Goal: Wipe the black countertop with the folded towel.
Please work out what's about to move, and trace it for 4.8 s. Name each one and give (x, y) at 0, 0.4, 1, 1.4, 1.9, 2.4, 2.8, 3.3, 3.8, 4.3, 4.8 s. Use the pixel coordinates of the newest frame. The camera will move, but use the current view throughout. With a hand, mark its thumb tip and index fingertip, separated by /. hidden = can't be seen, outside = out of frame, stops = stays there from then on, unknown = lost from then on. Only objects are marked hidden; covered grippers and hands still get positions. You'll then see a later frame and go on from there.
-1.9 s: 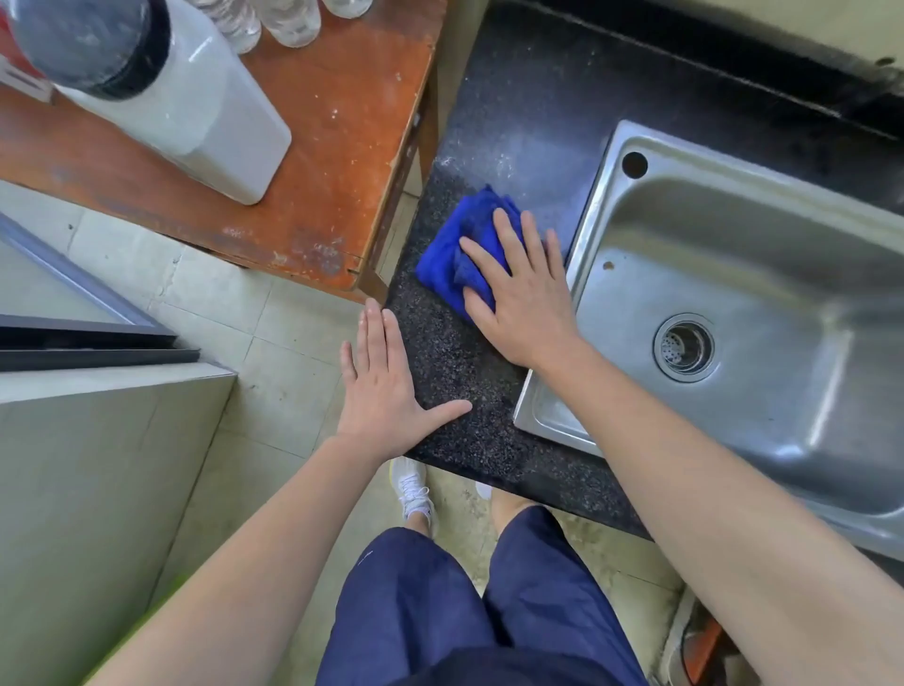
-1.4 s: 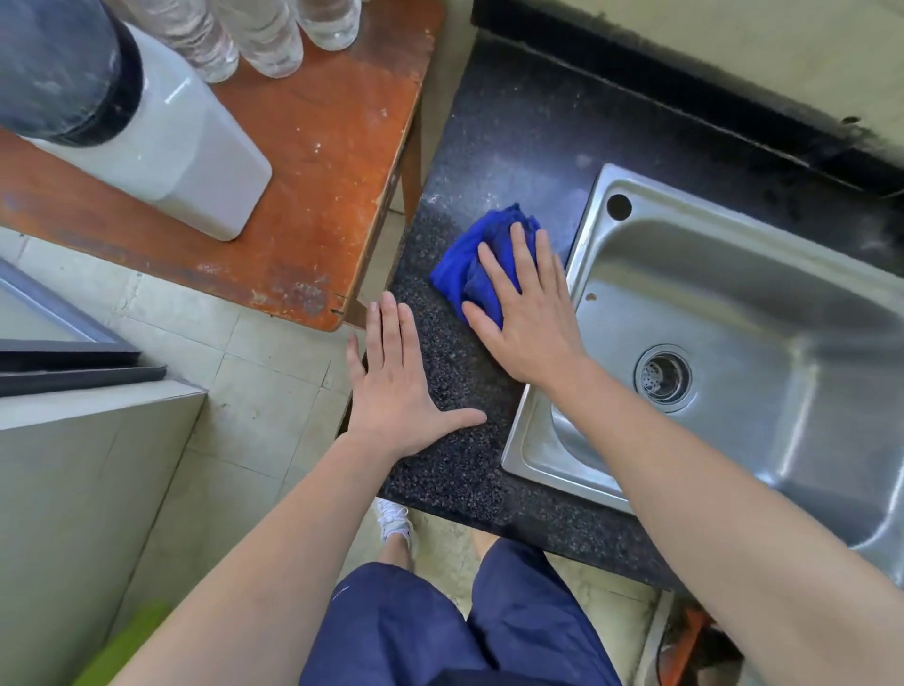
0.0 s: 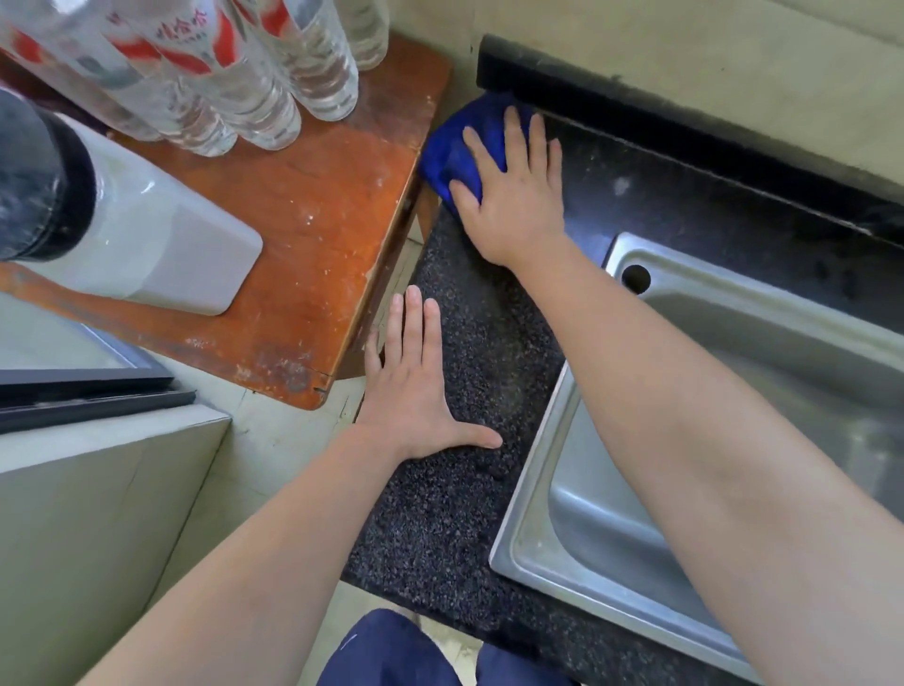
blue towel: (469, 149) (550, 272) (515, 160) (590, 198) (524, 295) (506, 339) (453, 499) (548, 500) outside outside outside
left hand: (509, 436)/(425, 298) (511, 437)/(424, 298) (514, 438)/(429, 298) (513, 441)/(426, 298) (513, 447)/(428, 300) (415, 465)/(393, 380) (365, 505)/(365, 442) (414, 482)/(404, 410) (745, 431)/(727, 356) (759, 353)/(765, 286) (725, 348)/(734, 286)
right hand: (462, 184)/(477, 134) (548, 313)/(563, 264) (520, 194)/(535, 146) (580, 226)/(605, 184) (516, 343)/(531, 298) (493, 371)/(515, 318) (437, 555)/(459, 495) (541, 558)/(553, 509) outside outside outside

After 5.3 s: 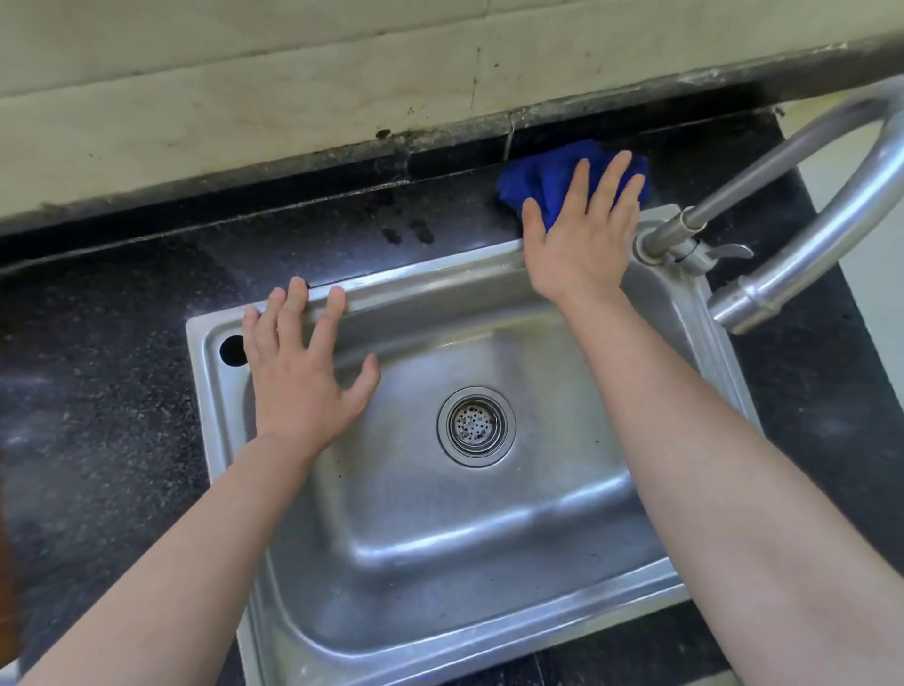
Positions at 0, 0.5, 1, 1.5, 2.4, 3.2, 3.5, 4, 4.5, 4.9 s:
blue towel: (565, 184) (513, 195) (656, 153) (543, 190) (461, 207) (421, 212) (86, 294) (285, 237) (24, 294) (430, 201)
left hand: (366, 350)/(330, 291) (365, 355)/(331, 291) (357, 363)/(331, 294) (353, 361)/(328, 293) (278, 419)/(209, 365) (182, 455)/(104, 407) (148, 489)/(69, 443) (147, 492)/(73, 448) stops
right hand: (538, 201)/(595, 166) (475, 220)/(528, 189) (611, 159)/(676, 143) (528, 210)/(573, 176) (436, 226)/(478, 191) (400, 238)/(432, 197) (85, 332)/(76, 271) (264, 267)/(285, 217) (31, 331)/(44, 291) (417, 233)/(448, 195)

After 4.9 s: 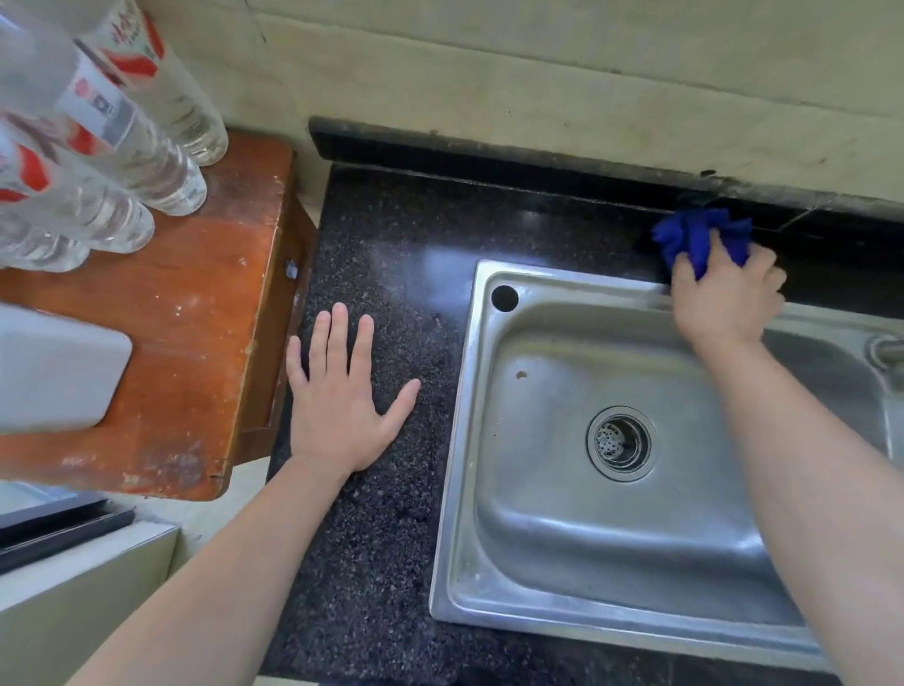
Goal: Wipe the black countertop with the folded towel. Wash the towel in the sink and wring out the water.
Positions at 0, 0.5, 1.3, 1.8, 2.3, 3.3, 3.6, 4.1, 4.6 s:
blue towel: (701, 238) (351, 265) (389, 375) (627, 548) (832, 484) (712, 480) (706, 475) (684, 474) (692, 417)
left hand: (409, 378)/(361, 321) (262, 452)/(246, 404) (284, 473)/(255, 422) (482, 474)/(453, 416) (750, 477)/(708, 378) (644, 529)/(607, 474) (663, 497)/(635, 449) (646, 464)/(641, 458) (628, 451)/(623, 449)
right hand: (685, 260)/(718, 239) (350, 317)/(355, 265) (381, 432)/(386, 374) (658, 571)/(663, 510) outside (772, 530)/(767, 493) (754, 520)/(741, 479) (703, 426)/(689, 414) (740, 456)/(730, 442)

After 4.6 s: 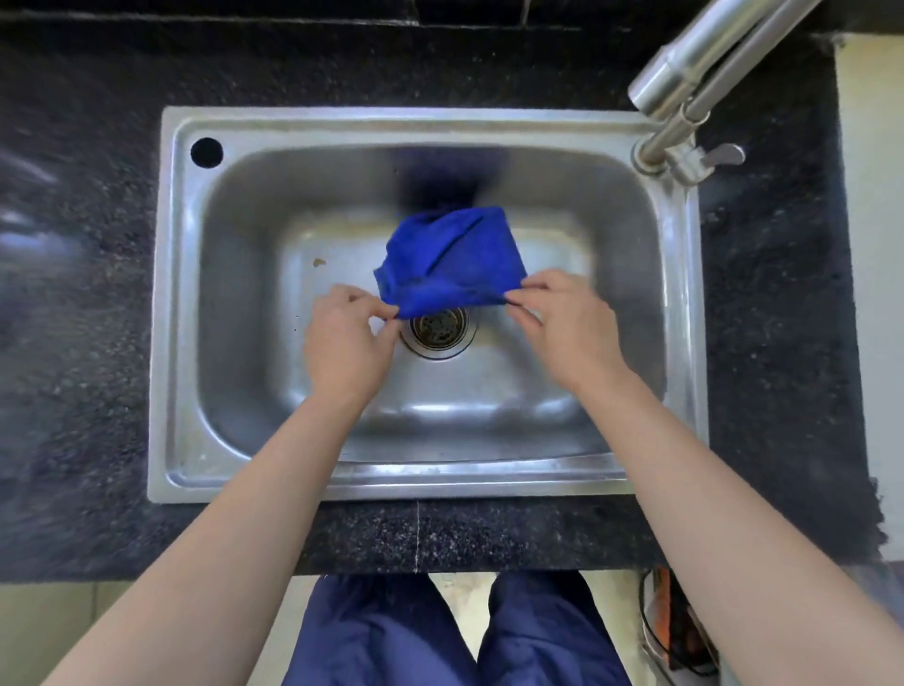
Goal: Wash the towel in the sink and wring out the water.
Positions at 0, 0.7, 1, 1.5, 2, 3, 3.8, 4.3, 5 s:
blue towel: (451, 263) (454, 313) (453, 312) (443, 310) (443, 335) (476, 265) (461, 374) (455, 381) (459, 365)
metal faucet handle: (719, 157) (682, 195) (679, 169) (682, 182) stops
left hand: (397, 314)/(393, 313) (436, 398)/(417, 355) (432, 391)/(416, 355) (421, 374)/(406, 343) (412, 372)/(395, 348) (377, 297)/(382, 288) (413, 374)/(408, 372) (417, 372)/(420, 354) (449, 327)/(431, 319)
right hand: (508, 299)/(503, 287) (660, 206)/(714, 151) (649, 240)/(683, 181) (489, 345)/(472, 289) (445, 354)/(451, 309) (554, 293)/(556, 300) (498, 380)/(487, 372) (483, 341)/(473, 307) (500, 332)/(514, 321)

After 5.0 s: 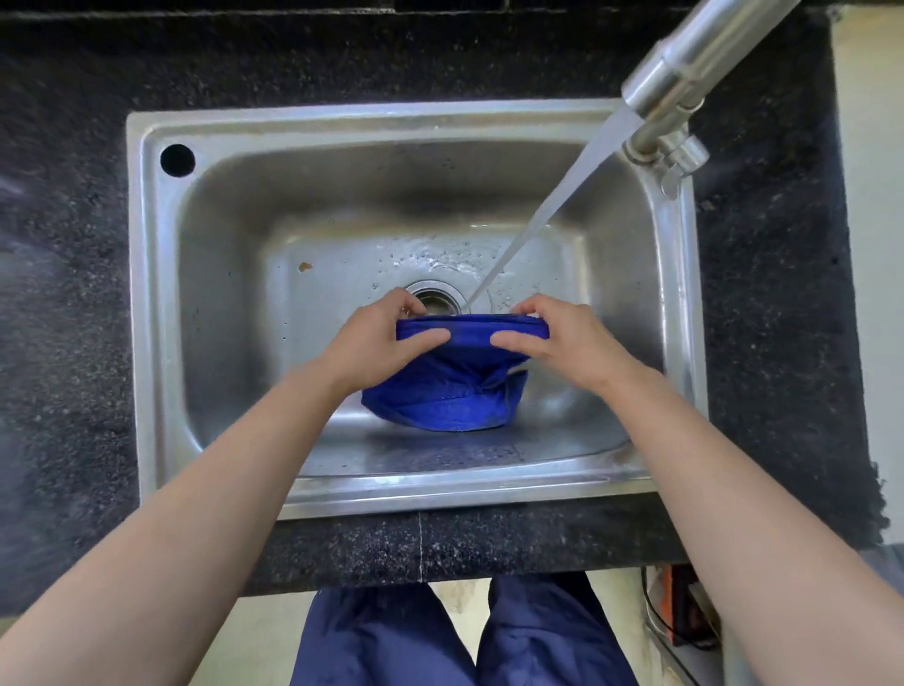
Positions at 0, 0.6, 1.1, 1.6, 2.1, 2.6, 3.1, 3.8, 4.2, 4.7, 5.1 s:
blue towel: (455, 369) (456, 281) (442, 314) (443, 323) (446, 323) (447, 334) (438, 327) (447, 291) (450, 302) (451, 320) (441, 303)
left hand: (442, 331)/(424, 322) (354, 205)/(337, 200) (381, 404)/(369, 403) (409, 350)/(402, 298) (414, 350)/(392, 304) (410, 354)/(396, 301) (414, 333)/(401, 258) (393, 289)/(393, 245) (397, 367)/(398, 352) (388, 337)/(390, 326) (383, 355)/(380, 347)
right hand: (495, 334)/(508, 321) (599, 208)/(593, 192) (510, 412)/(514, 400) (481, 359)/(485, 305) (490, 314)/(504, 318) (484, 350)/(498, 287) (486, 300)/(501, 250) (496, 296)/(506, 248) (492, 362)/(485, 329) (500, 330)/(495, 313) (498, 367)/(498, 344)

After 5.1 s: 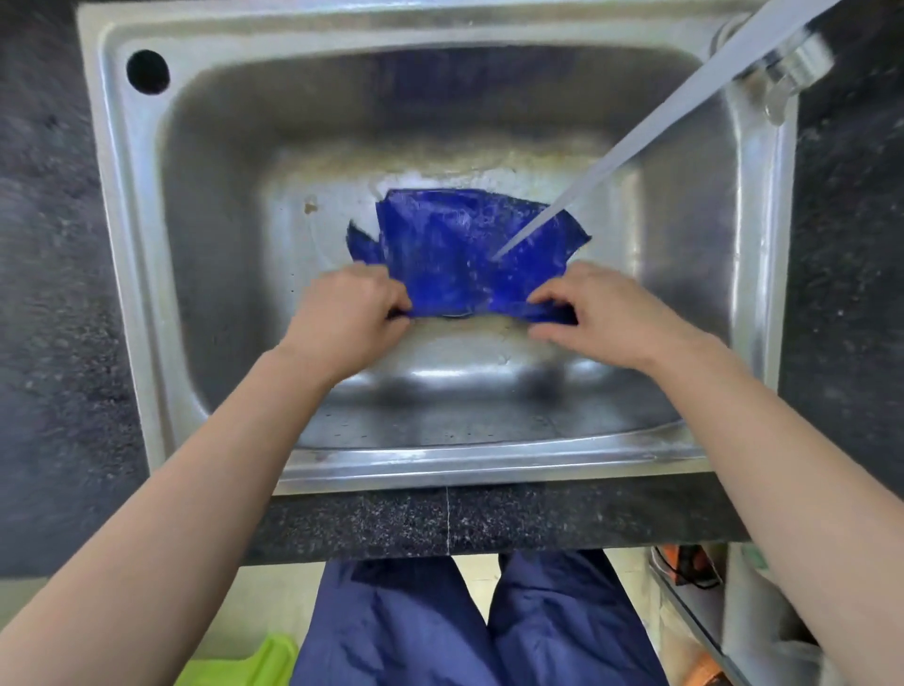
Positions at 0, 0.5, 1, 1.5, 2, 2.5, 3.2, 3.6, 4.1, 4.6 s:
blue towel: (469, 255) (464, 303) (483, 209) (464, 271) (474, 285) (458, 297) (479, 289) (472, 275) (487, 273) (482, 288)
left hand: (403, 314)/(400, 305) (422, 295)/(410, 252) (400, 225)/(400, 192) (404, 305)/(399, 285) (421, 301)/(432, 277) (419, 338)/(403, 291) (413, 313)/(418, 312) (449, 306)/(424, 244) (425, 261)/(424, 280) (426, 289)/(442, 278)
right hand: (533, 328)/(532, 302) (505, 302)/(518, 255) (557, 219)/(562, 209) (545, 292)/(544, 258) (529, 252)/(527, 258) (523, 330)/(516, 276) (539, 285)/(527, 285) (516, 324)/(519, 258) (547, 241)/(536, 279) (515, 304)/(502, 276)

